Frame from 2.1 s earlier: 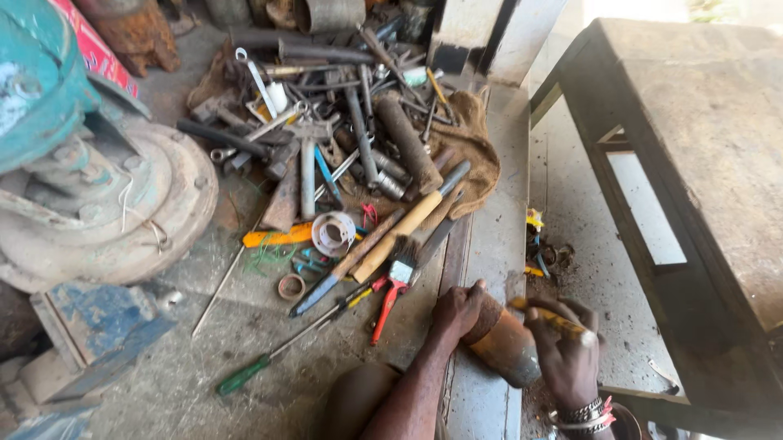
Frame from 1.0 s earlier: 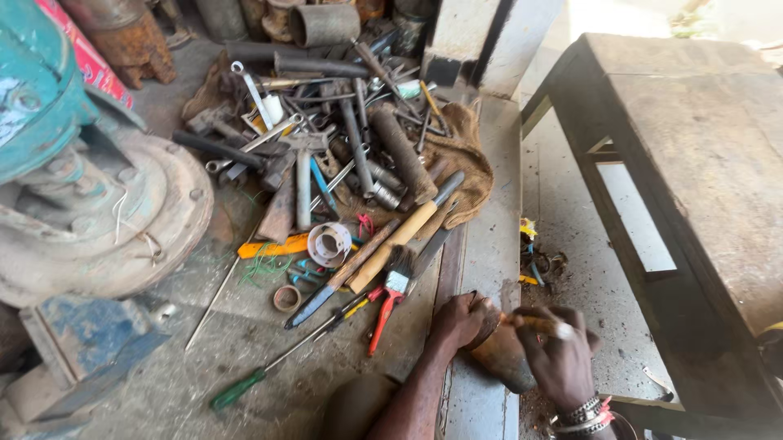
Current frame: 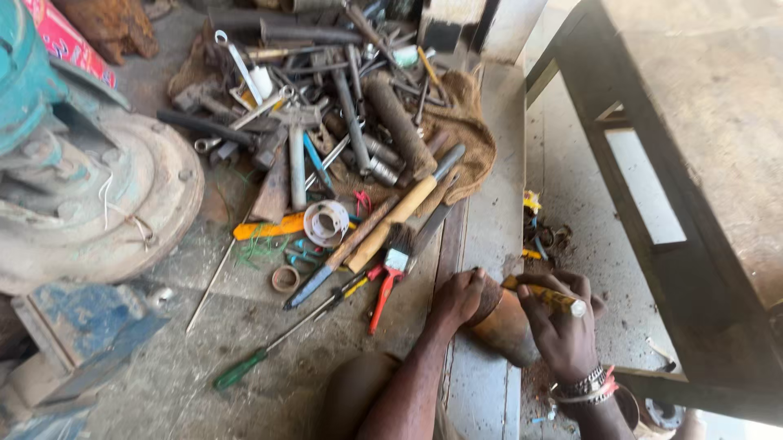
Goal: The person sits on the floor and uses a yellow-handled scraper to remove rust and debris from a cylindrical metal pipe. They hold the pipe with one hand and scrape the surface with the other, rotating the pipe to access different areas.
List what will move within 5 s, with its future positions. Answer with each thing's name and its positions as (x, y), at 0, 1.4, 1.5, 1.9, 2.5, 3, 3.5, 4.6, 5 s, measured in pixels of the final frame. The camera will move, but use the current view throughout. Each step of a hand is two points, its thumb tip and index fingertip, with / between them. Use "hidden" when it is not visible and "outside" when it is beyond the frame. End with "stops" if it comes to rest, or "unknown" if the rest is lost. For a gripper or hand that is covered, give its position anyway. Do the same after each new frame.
yellow-handled scraper: (546, 295) (541, 273) (548, 280) (537, 275) (559, 277) (558, 281) (553, 292) (553, 295) (535, 296)
left hand: (482, 268)/(481, 283) (485, 266)/(483, 282) (486, 265)/(483, 272) (486, 264)/(484, 279) (480, 269)/(473, 294) (475, 269)/(468, 295) stops
right hand: (523, 294)/(521, 281) (525, 280)/(535, 280) (533, 274)/(540, 265) (521, 280)/(534, 284) (548, 270)/(552, 266) (546, 276)/(555, 268) (542, 292)/(550, 284) (534, 288)/(543, 277) (519, 300)/(528, 289)

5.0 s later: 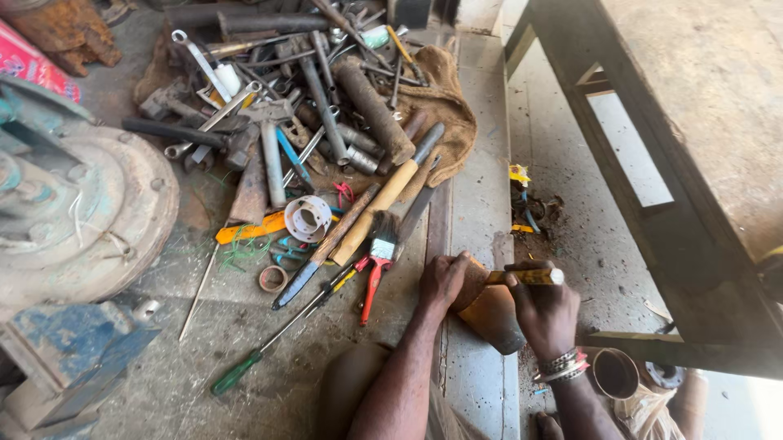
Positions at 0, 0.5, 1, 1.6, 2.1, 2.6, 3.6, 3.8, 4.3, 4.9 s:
yellow-handled scraper: (526, 277) (522, 279) (529, 275) (530, 278) (514, 278) (515, 279) (522, 276) (519, 274) (520, 265) (514, 253)
left hand: (467, 253)/(460, 283) (466, 250)/(457, 283) (468, 250)/(458, 282) (468, 250)/(460, 283) (467, 250)/(465, 278) (454, 238)/(467, 278) (450, 236)/(457, 253) (451, 237)/(464, 267) (450, 237)/(452, 255) (451, 239)/(462, 273)
right hand: (510, 283)/(519, 271) (507, 282)/(514, 273) (513, 275)/(521, 263) (517, 268)/(527, 256) (501, 278)/(504, 263) (500, 277)/(505, 268) (508, 275)/(513, 264) (505, 273)/(511, 261) (502, 257)/(508, 245) (499, 256)/(503, 250)

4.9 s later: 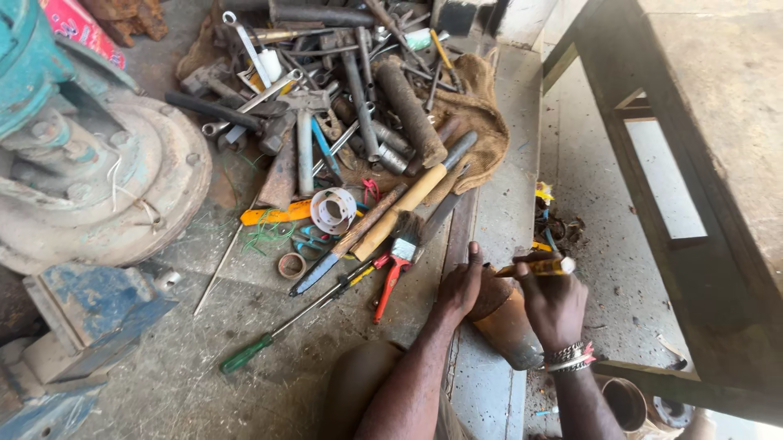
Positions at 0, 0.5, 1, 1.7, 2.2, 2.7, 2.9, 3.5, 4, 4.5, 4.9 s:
rusty metal pipe: (503, 319) (504, 321) (505, 318) (501, 320) (502, 321) (500, 317) (499, 316) (500, 315) (453, 342) (491, 355) (523, 366)
yellow-handled scraper: (537, 268) (551, 266) (540, 266) (540, 283) (548, 290) (533, 299) (538, 302) (543, 301) (505, 390) outside outside
left hand: (473, 247)/(478, 282) (475, 247)/(474, 292) (477, 247)/(477, 278) (472, 246)/(468, 264) (474, 245)/(472, 269) (475, 244)/(477, 268) (473, 246)/(480, 266) (475, 245)/(486, 266) (433, 319)/(431, 311) (381, 355)/(373, 358) (382, 344)/(369, 355)
right hand: (522, 269)/(526, 264) (538, 254)/(543, 248) (529, 266)/(530, 259) (522, 281)/(529, 270) (533, 276)/(539, 266) (518, 296)/(521, 283) (523, 292)/(526, 282) (527, 287)/(531, 279) (517, 413)/(517, 392) outside outside

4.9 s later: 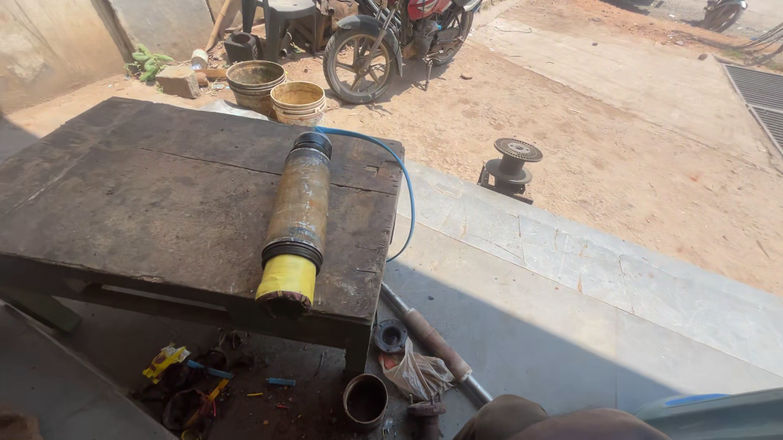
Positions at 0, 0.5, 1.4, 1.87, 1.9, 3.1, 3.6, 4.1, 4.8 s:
rusty metal pipe: (392, 308) (428, 301) (379, 288) (388, 290) (389, 289) (376, 256) (368, 275) (371, 276) (375, 272)
yellow-handled scraper: (492, 424) outside (566, 306) (622, 292) (644, 291) (489, 249) (362, 265) (368, 264) (378, 259)
left hand: (270, 356)/(272, 370) (383, 252)/(386, 251) (334, 238)/(340, 260) (339, 240)/(350, 271) (340, 240)/(349, 273) (329, 235)/(337, 260) (333, 246)/(345, 249) (335, 250)/(345, 255) (337, 244)/(346, 247)
right hand: (447, 409)/(433, 387) (558, 429)/(527, 390) (557, 325)/(561, 287) (559, 317)/(558, 292) (550, 318)/(548, 295) (491, 239)/(478, 244) (364, 258)/(362, 263) (358, 247)/(356, 254) (367, 241)/(367, 254)

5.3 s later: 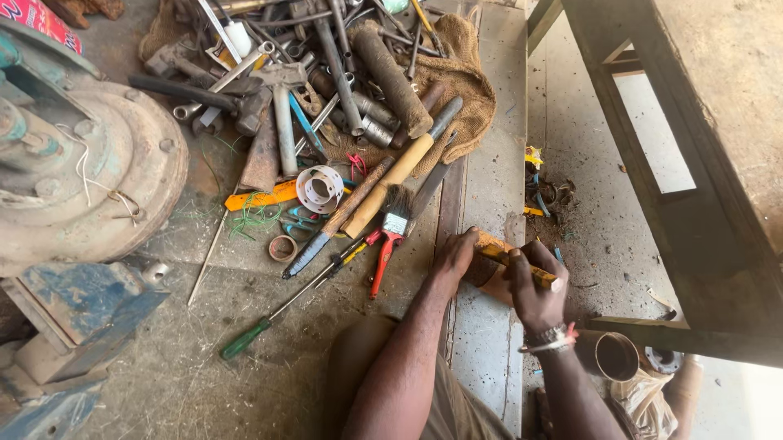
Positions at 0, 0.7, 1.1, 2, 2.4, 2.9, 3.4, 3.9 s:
yellow-handled scraper: (519, 264) (523, 275) (521, 275) (523, 275) (535, 275) (528, 270) (529, 273) (537, 273)
right hand: (529, 251)/(517, 255) (522, 261)/(517, 272) (520, 263)/(512, 262) (523, 262)/(512, 266) (531, 256)/(522, 260) stops

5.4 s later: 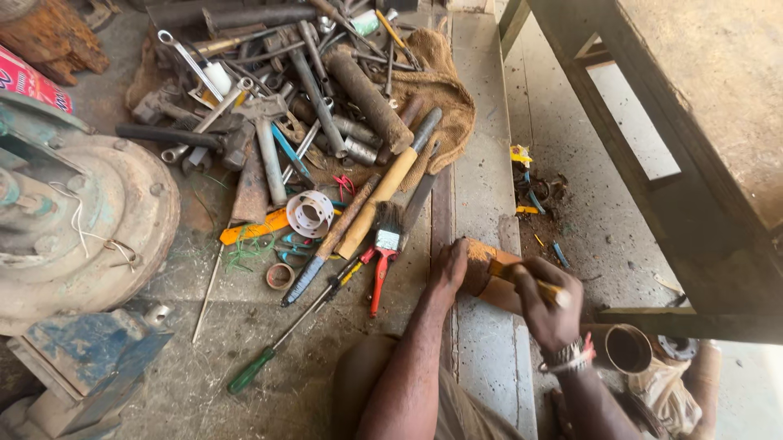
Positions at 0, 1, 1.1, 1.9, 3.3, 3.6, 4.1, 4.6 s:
yellow-handled scraper: (530, 282) (525, 292) (519, 298) (528, 298) (531, 281) (528, 276) (532, 276) (540, 276)
left hand: (459, 236)/(461, 244) (460, 231)/(465, 262) stops
right hand: (522, 266)/(514, 271) (518, 279)/(509, 278) (515, 284)/(508, 281) (520, 282)/(512, 284) (522, 264)/(518, 270) (518, 264)/(518, 272) (517, 259)/(513, 265) (524, 261)/(521, 270)

